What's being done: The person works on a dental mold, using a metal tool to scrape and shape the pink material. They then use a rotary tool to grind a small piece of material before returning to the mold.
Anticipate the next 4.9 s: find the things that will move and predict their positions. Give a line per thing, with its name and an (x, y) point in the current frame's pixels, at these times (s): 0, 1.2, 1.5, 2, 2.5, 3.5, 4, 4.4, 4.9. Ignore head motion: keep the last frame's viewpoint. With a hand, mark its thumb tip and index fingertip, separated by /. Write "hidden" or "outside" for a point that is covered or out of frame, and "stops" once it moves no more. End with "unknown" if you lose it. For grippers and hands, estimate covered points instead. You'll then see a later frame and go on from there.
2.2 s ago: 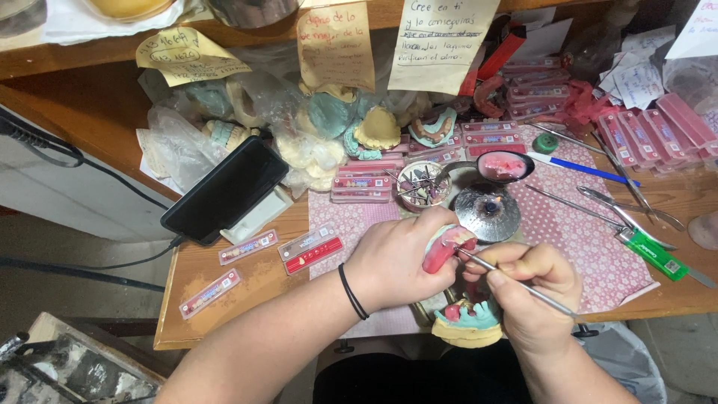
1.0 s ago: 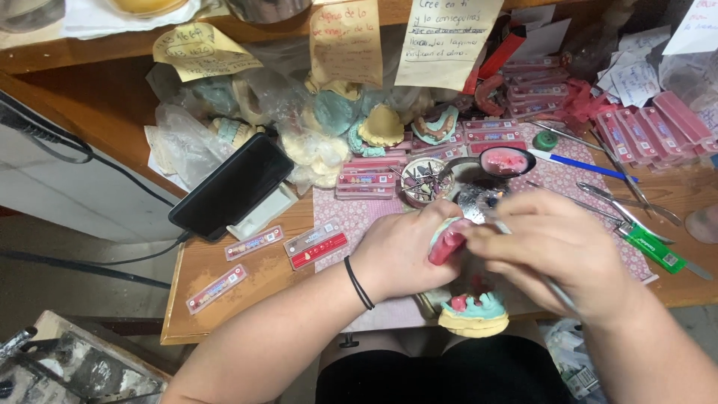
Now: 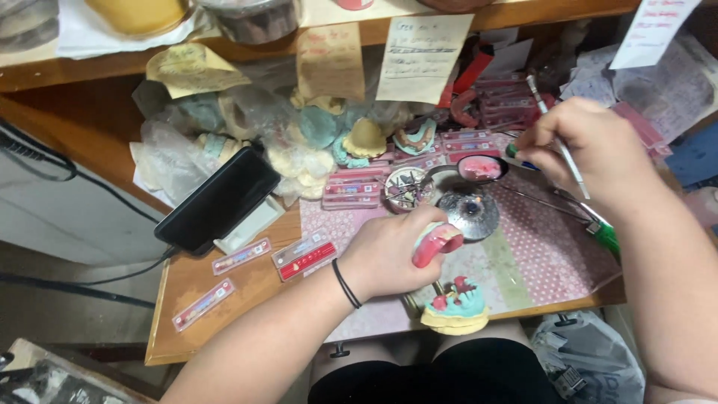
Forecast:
hinged dental mold with pink wax and blue teeth: (448, 278) (433, 274) (432, 274) (424, 277) (418, 268) (423, 274) (421, 272) (419, 268) (416, 259)
thin metal wax carving tool: (559, 138) (527, 139) (553, 135) (532, 224) (539, 226) stops
left hand: (437, 260)/(443, 220) (425, 261)/(441, 223) (423, 264)/(441, 223) (417, 274)/(440, 230) (403, 273)/(426, 214) (412, 259)/(434, 234) (410, 256)/(432, 234) (409, 263)/(424, 232) (410, 267)/(410, 210)
right hand: (522, 155)/(544, 151) (492, 158)/(518, 143) (529, 147)/(528, 135) (537, 233)/(532, 222) (468, 321)/(477, 246) (424, 316)/(447, 246) (426, 312)/(447, 244) (427, 309)/(441, 239) (427, 318)/(448, 224)

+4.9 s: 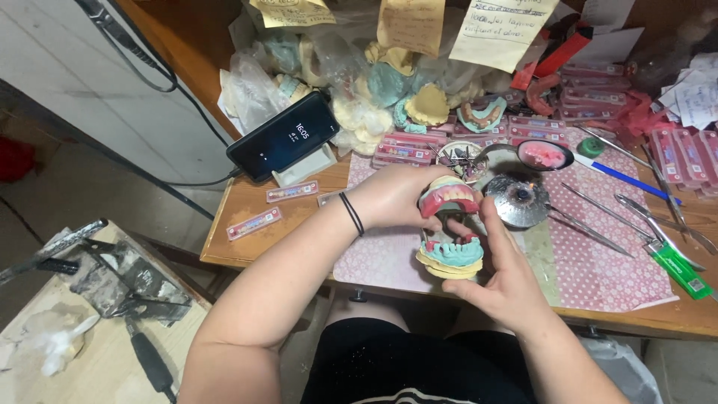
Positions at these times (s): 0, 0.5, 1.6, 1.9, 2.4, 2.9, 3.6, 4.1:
clear denture tooth case with red card: (329, 199) (329, 199) (329, 199) (334, 206) (351, 196) (347, 198) (479, 365) hidden
small ivory denture tooth: hidden hidden hidden hidden hidden hidden (293, 292) (454, 353)
left hand: (442, 233)/(456, 179) (426, 237)/(433, 180) (205, 317)/(206, 299) (320, 226)/(326, 215) (348, 223)/(339, 215) (335, 210)/(335, 212) (296, 288)/(295, 280) (460, 344)/(455, 345)
right hand: (447, 284)/(491, 199) (448, 294)/(509, 200) (288, 284)/(276, 253) (317, 271)/(343, 207) (319, 268)/(348, 205) (319, 265)/(349, 205) (503, 376)/(488, 352) outside

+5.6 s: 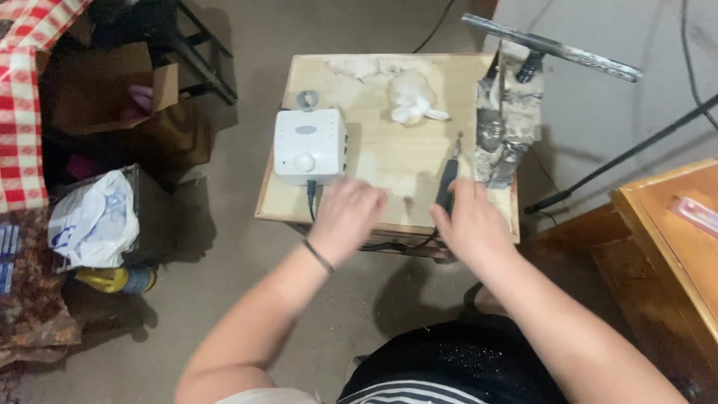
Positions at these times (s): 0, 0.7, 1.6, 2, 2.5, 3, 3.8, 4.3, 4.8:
small ivory denture tooth: hidden hidden (495, 259) (498, 268) (498, 294) (498, 298) (491, 284) (489, 275) (494, 277)
rotary handpiece with pink grinding bit: (448, 182) (468, 229) (522, 264) (526, 271) (530, 286) (531, 293) (528, 285) (520, 286) (512, 289)
left hand: (381, 204)/(383, 202) (384, 192)/(381, 194) (496, 260)/(506, 244) (498, 265)/(504, 261) (507, 300)/(497, 293) (507, 307)/(499, 298) (502, 298)/(491, 286) (499, 288)/(486, 277) (503, 291)/(491, 280)
right hand: (434, 209)/(451, 193) (448, 221)/(448, 224) (495, 257)/(492, 258) (496, 265)/(495, 263) (494, 293)/(500, 296) (493, 302)/(500, 308) (501, 291)/(501, 280) (486, 291)/(515, 295) (485, 280)/(515, 299)

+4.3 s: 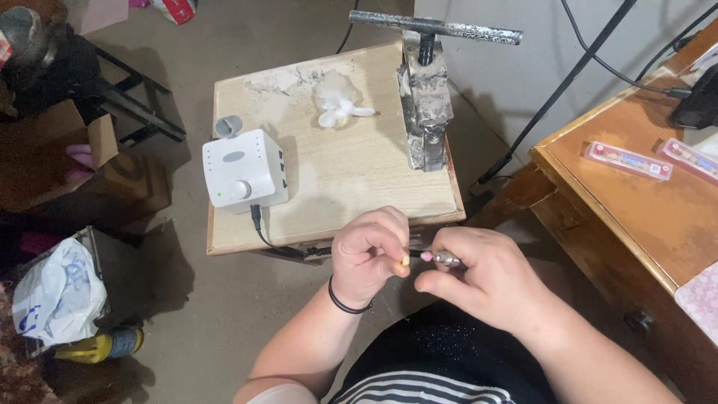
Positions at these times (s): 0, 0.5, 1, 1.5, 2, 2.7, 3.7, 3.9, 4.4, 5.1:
small ivory denture tooth: (405, 260) (411, 261) (412, 263) (413, 262) stops
right hand: (410, 276)/(443, 271) (410, 265)/(448, 274) (410, 266)/(448, 277) (413, 265)/(448, 274) (416, 261)/(449, 274) stops

